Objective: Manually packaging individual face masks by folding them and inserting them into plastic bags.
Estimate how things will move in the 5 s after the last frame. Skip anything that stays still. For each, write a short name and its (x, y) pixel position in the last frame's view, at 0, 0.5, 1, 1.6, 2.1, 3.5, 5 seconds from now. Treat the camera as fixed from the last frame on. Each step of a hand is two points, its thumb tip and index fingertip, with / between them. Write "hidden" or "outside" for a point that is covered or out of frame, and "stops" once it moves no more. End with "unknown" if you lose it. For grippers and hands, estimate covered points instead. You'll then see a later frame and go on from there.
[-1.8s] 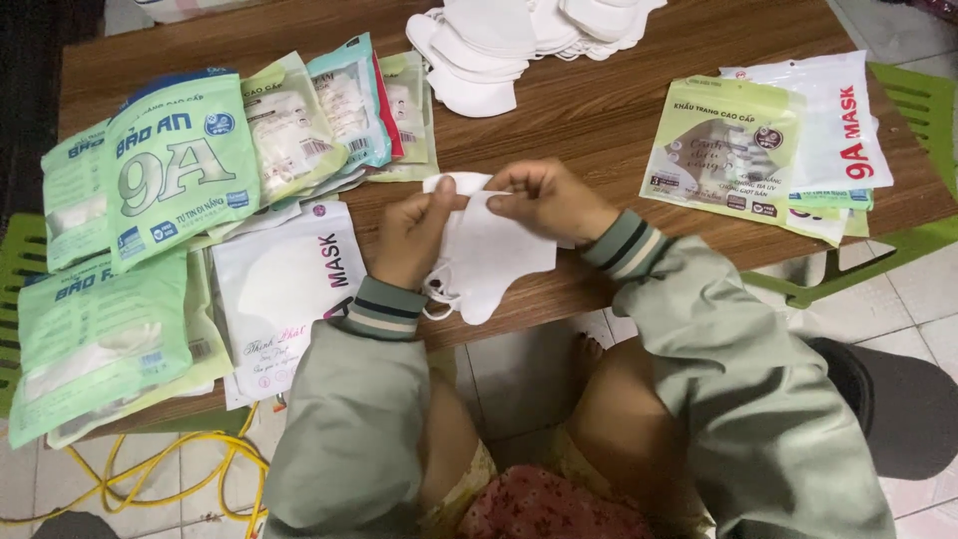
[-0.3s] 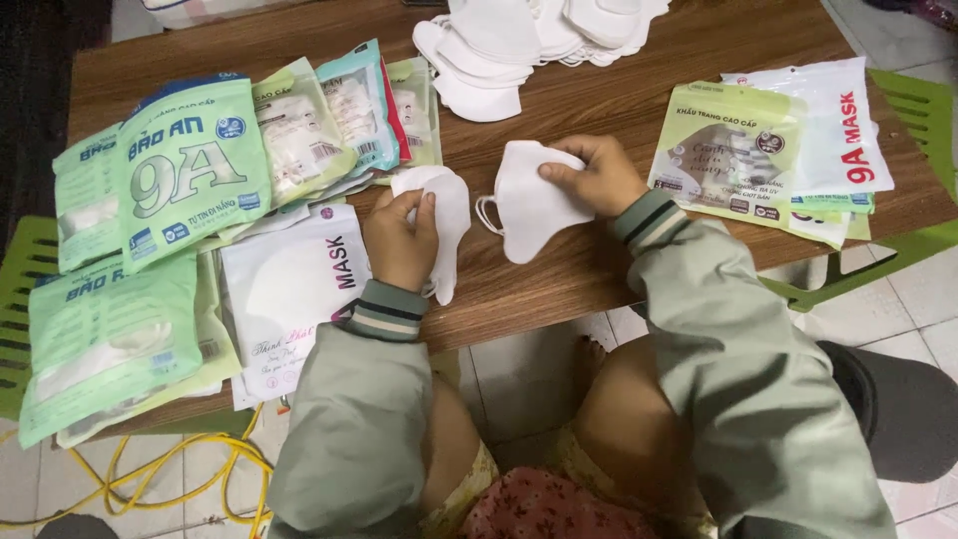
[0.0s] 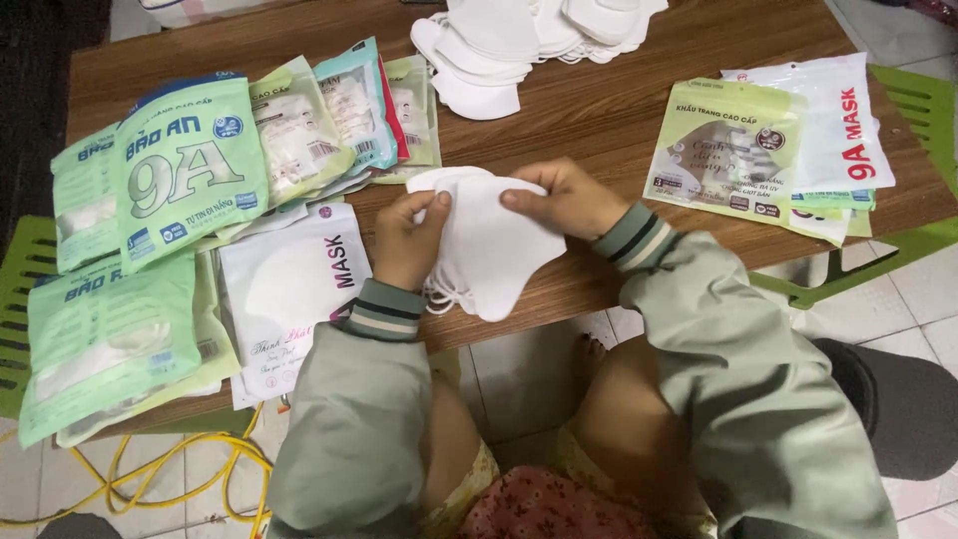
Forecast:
stack of white face masks: (482, 240) (481, 242) (462, 232) (480, 243) (468, 226) (429, 276) (425, 232)
stack of white face masks: (489, 31) (489, 31) (489, 31) (489, 31) (489, 31) (488, 31) (510, 178)
left hand: (439, 196)/(446, 199) (445, 197)/(458, 203) (427, 191)/(439, 194) (457, 208)/(458, 206) (461, 202)/(422, 145) (419, 282)/(431, 260) (411, 226)/(413, 206)
right hand: (506, 200)/(502, 203) (494, 201)/(492, 207) (527, 151)/(512, 150) (487, 186)/(490, 176) (473, 213)/(480, 178) (495, 109)/(492, 25) (528, 167)/(543, 131)

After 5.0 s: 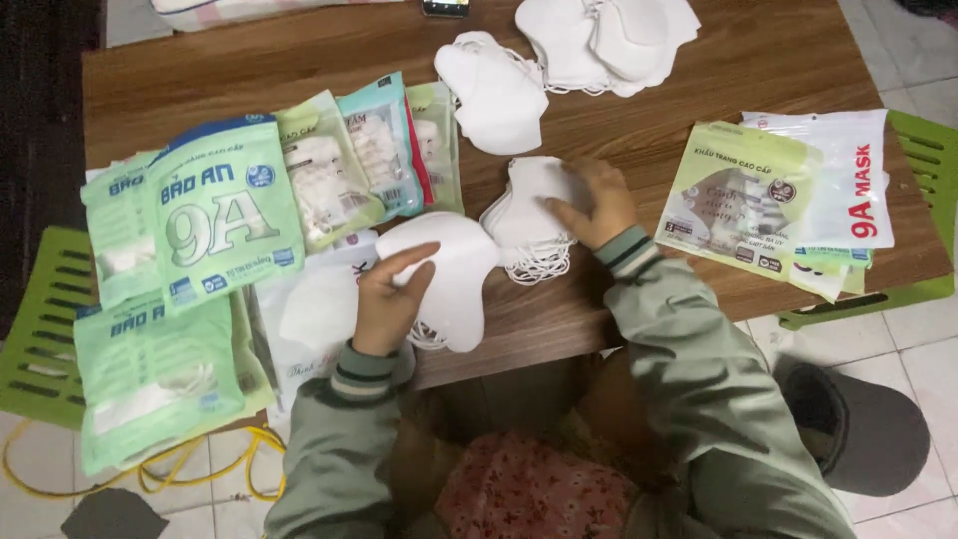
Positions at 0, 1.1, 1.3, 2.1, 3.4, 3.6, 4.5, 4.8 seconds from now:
stack of white face masks: (446, 274) (452, 282) (448, 282) (454, 285) (472, 307) (465, 306) (455, 291) (450, 290)
stack of white face masks: (531, 214) (559, 197) (559, 201) (559, 202) (553, 190) stops
left hand: (432, 267)/(435, 248) (436, 272)/(444, 256) (435, 272)/(440, 255) (445, 272)/(450, 258) (438, 278)/(465, 291) (427, 266)/(452, 301) (391, 260)/(411, 262) (388, 260)/(406, 255)
right hand: (549, 200)/(566, 160) (584, 197)/(612, 146) (596, 171)/(605, 151) (589, 186)/(599, 150) (461, 288)/(461, 235) (474, 262)/(475, 245) (493, 262)/(490, 239) (528, 235)/(527, 226)

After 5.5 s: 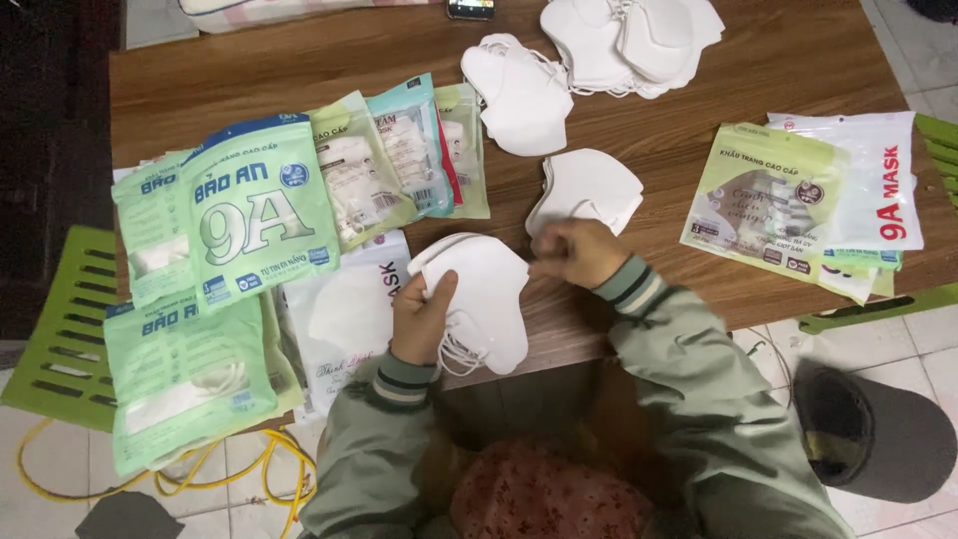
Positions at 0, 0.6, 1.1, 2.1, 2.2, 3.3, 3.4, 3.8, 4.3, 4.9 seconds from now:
stack of white face masks: (476, 296) (485, 310) (500, 298) (491, 266) (491, 271) (468, 293) stops
left hand: (447, 275)/(453, 273) (453, 278)/(450, 256) (447, 265)/(476, 277) (440, 279)/(444, 305) (421, 289)/(429, 332) (452, 276)/(439, 265) (438, 271)/(438, 259) (431, 268)/(455, 262) stops
right hand: (533, 268)/(543, 247) (537, 304)/(520, 225) (521, 290)/(508, 277) (518, 293)/(507, 267) (515, 295)/(504, 272) (509, 290)/(498, 250) (515, 291)/(503, 246) (522, 289)/(505, 247) (524, 281)/(513, 234) (523, 282)/(511, 264)

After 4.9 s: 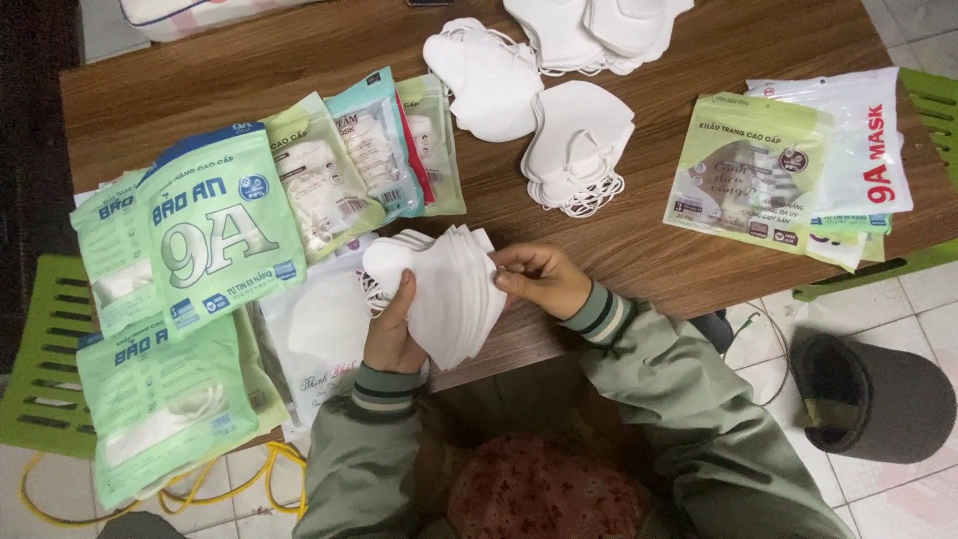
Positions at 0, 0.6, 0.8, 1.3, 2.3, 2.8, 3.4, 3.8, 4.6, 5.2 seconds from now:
right hand: (500, 278)/(487, 259) (496, 287)/(484, 257) (501, 284)/(488, 253) (503, 278)/(488, 253) (496, 281)/(488, 230) (498, 290)/(488, 255) (498, 286)/(488, 251) (494, 277)/(482, 231) (498, 279)/(483, 252) (499, 287)/(487, 258)

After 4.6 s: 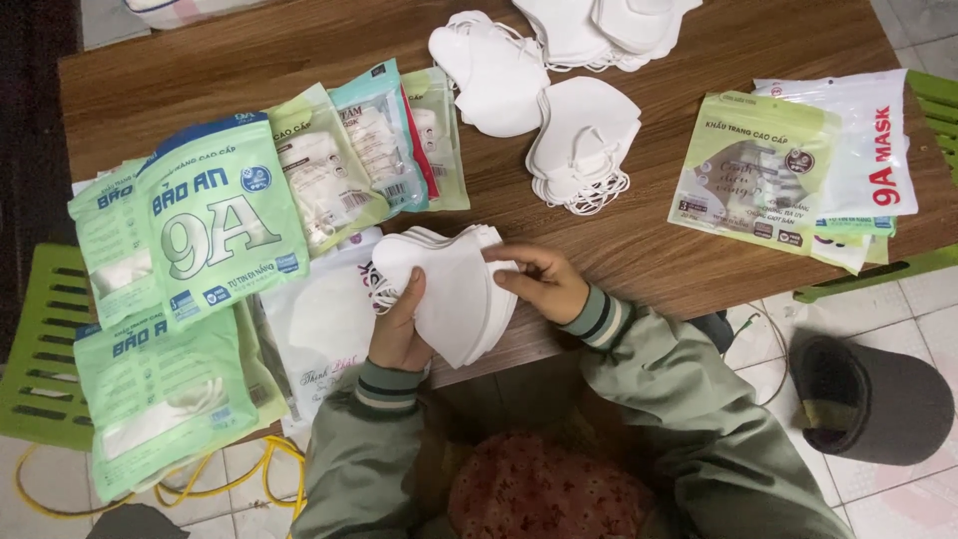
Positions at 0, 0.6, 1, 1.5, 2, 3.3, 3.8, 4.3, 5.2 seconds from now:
stack of white face masks: (451, 290) (452, 290) (452, 291) (468, 296) (474, 292) (517, 344) (494, 339) (333, 263) (423, 224)
pale green plastic bag with clear window: (754, 171) (754, 171) (754, 171) (754, 171) (754, 171) (754, 171) (754, 171) (756, 137) (546, 276)
left hand: (412, 275)/(435, 259) (412, 275)/(430, 258) (414, 277)/(433, 260) (463, 304)/(434, 269) (490, 330)/(429, 244) (497, 327)/(490, 319) (490, 345)/(466, 317) (384, 274)/(374, 256) (454, 254)/(448, 242)
right hand: (500, 275)/(486, 247) (501, 283)/(489, 254) (499, 278)/(485, 234) (492, 294)/(485, 238) (496, 284)/(487, 264) (507, 309)/(494, 287) (592, 262)/(585, 234) (724, 197)/(726, 172) (518, 261)/(489, 226)

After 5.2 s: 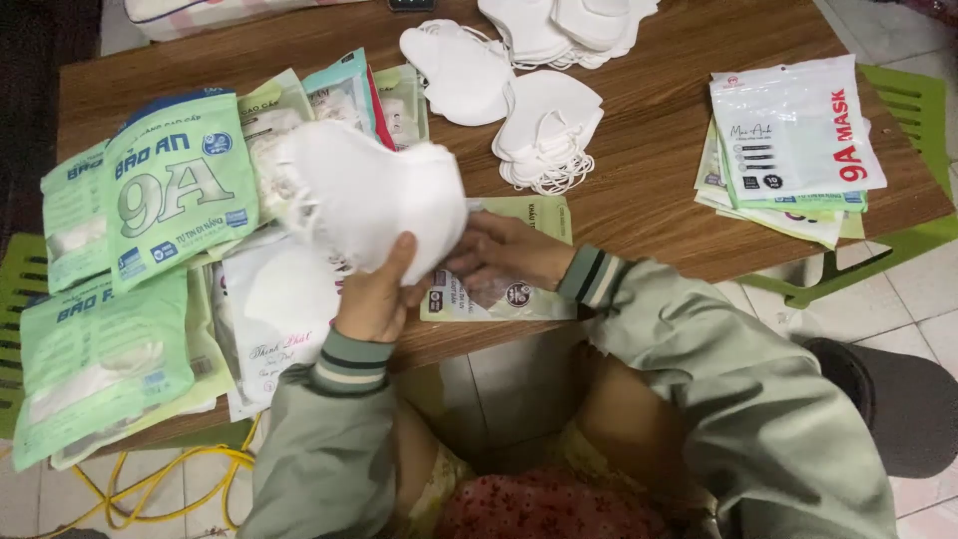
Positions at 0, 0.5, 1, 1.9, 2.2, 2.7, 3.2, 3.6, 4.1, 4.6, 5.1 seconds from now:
stack of white face masks: (374, 199) (470, 223) (545, 206) (560, 218) (572, 207) (574, 249) (582, 248) (582, 248) (582, 248) (568, 252) (558, 254)
pale green plastic bag with clear window: (501, 262) (520, 288) (474, 258) (446, 264) (439, 256) (423, 247) (437, 250) (460, 241) (442, 238) stops
left hand: (409, 236)/(408, 231) (493, 257)/(482, 242) (506, 299)/(491, 254) (517, 309)/(514, 266) (487, 280)/(482, 275) (474, 276)/(467, 265) (471, 276)/(463, 248) (428, 263)/(433, 233) (419, 261)/(422, 230) (430, 259)/(434, 232) (430, 258)/(433, 228)
right hand: (469, 241)/(450, 220) (485, 252)/(482, 228) (553, 208)/(553, 186) (568, 215)/(569, 199) (580, 206)/(579, 184) (591, 232)/(584, 217) (515, 267)/(499, 247) (502, 285)/(471, 268) (550, 197)/(561, 166) (574, 236)/(606, 190) (580, 233)/(578, 208)

